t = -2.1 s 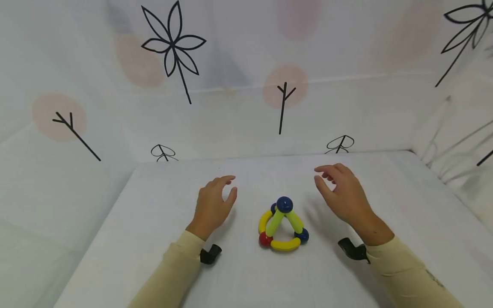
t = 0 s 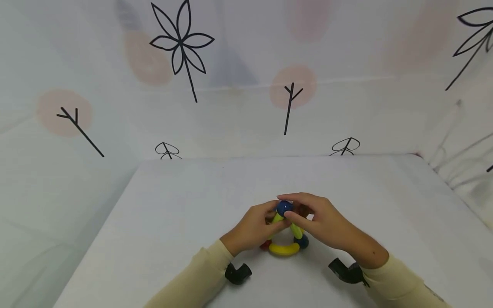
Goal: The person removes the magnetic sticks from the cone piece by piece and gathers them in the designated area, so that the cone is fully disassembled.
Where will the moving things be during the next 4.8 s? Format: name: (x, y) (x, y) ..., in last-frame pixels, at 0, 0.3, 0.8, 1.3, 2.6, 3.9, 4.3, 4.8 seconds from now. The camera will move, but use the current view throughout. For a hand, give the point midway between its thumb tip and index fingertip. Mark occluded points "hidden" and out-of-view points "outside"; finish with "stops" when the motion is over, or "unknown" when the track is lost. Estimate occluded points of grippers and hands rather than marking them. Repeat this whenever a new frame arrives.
dark blue magnetic ball: (284, 208) (285, 209) (285, 208) (285, 208) (315, 198) (312, 211) stops
right hand: (290, 209) (288, 212) (288, 211) (288, 210) (319, 199) (316, 214) (316, 212) (316, 207)

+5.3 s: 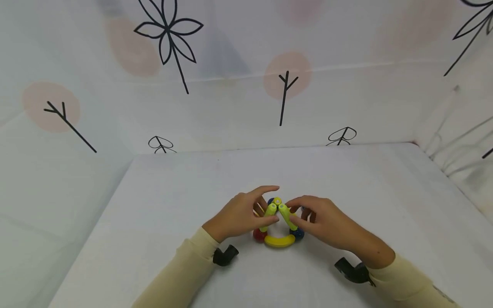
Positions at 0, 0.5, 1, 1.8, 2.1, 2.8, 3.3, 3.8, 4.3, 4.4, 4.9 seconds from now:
lime green magnetic stick: (288, 216) (286, 220) (292, 221) (312, 229) (315, 233) (314, 235) (312, 233) (314, 238) stops
lime green magnetic stick: (268, 216) (266, 216) (264, 217) (251, 219) (250, 225) hidden hidden (246, 225) stops
left hand: (287, 205) (286, 209) (280, 219) (265, 226) (263, 231) (261, 236) (257, 235) (257, 234) (258, 234) (258, 234) (259, 230)
right hand: (295, 215) (291, 222) (297, 226) (314, 235) (316, 238) stops

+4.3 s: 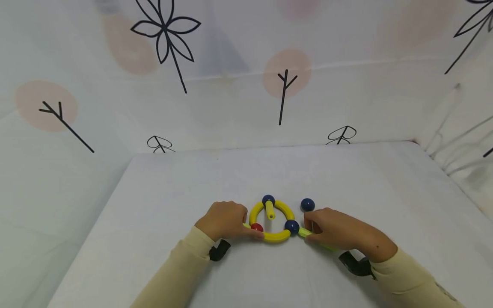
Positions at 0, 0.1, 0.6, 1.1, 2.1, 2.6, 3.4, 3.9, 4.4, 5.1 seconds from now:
straight yellow magnetic stick: (270, 210) (270, 210) (270, 210) (270, 210) (266, 212) (272, 206) (279, 198) (280, 196) (285, 179) (339, 171)
left hand: (257, 234) (258, 234) (258, 230) (259, 230) (269, 190) (278, 199) (282, 201) stops
right hand: (313, 239) (313, 240) (312, 239) (312, 239) (275, 220) (281, 212) (283, 202) (284, 198) (292, 183) (341, 159)

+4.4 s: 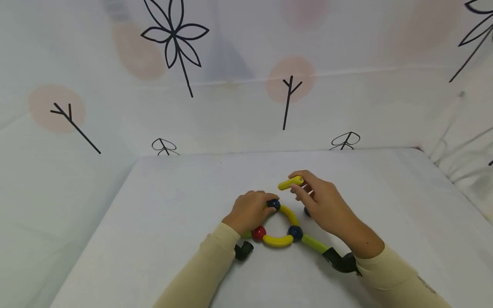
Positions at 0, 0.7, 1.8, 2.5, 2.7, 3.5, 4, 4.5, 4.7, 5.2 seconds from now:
straight yellow magnetic stick: (290, 183) (344, 176) (338, 203) stops
left hand: (284, 205) (284, 206) (284, 206) (288, 203) (295, 213) (305, 236) stops
right hand: (296, 187) (345, 164) (343, 201) (336, 196) (325, 216) (316, 251) (314, 251) stops

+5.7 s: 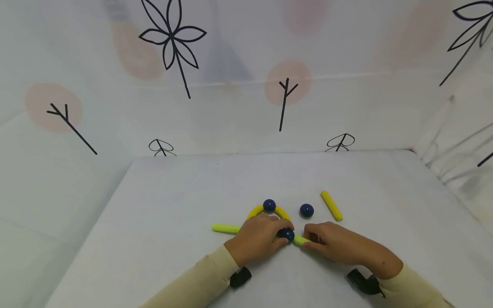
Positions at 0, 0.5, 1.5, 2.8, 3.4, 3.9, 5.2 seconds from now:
lime green magnetic stick: (310, 246) (311, 245) (342, 196) (338, 203) (340, 203) (336, 197) (336, 197)
lime green magnetic stick: (229, 228) (229, 228) (229, 228) (229, 228) (236, 214) (227, 205) (250, 199)
left hand: (298, 237) (297, 236) (298, 236) (297, 237) (293, 243) (266, 221) (264, 222)
right hand: (309, 249) (310, 248) (348, 197) (346, 203) (345, 202) (343, 197) (274, 199)

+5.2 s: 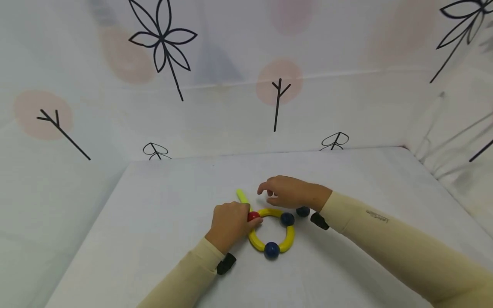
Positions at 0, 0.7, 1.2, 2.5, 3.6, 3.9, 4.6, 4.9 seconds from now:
lime green magnetic stick: (243, 200) (252, 201) (254, 202) (257, 198) (320, 159) (332, 171) (341, 196) (341, 199)
right hand: (270, 200) (260, 199) (263, 204) (265, 200) (325, 161) (338, 172) (346, 193) (347, 196)

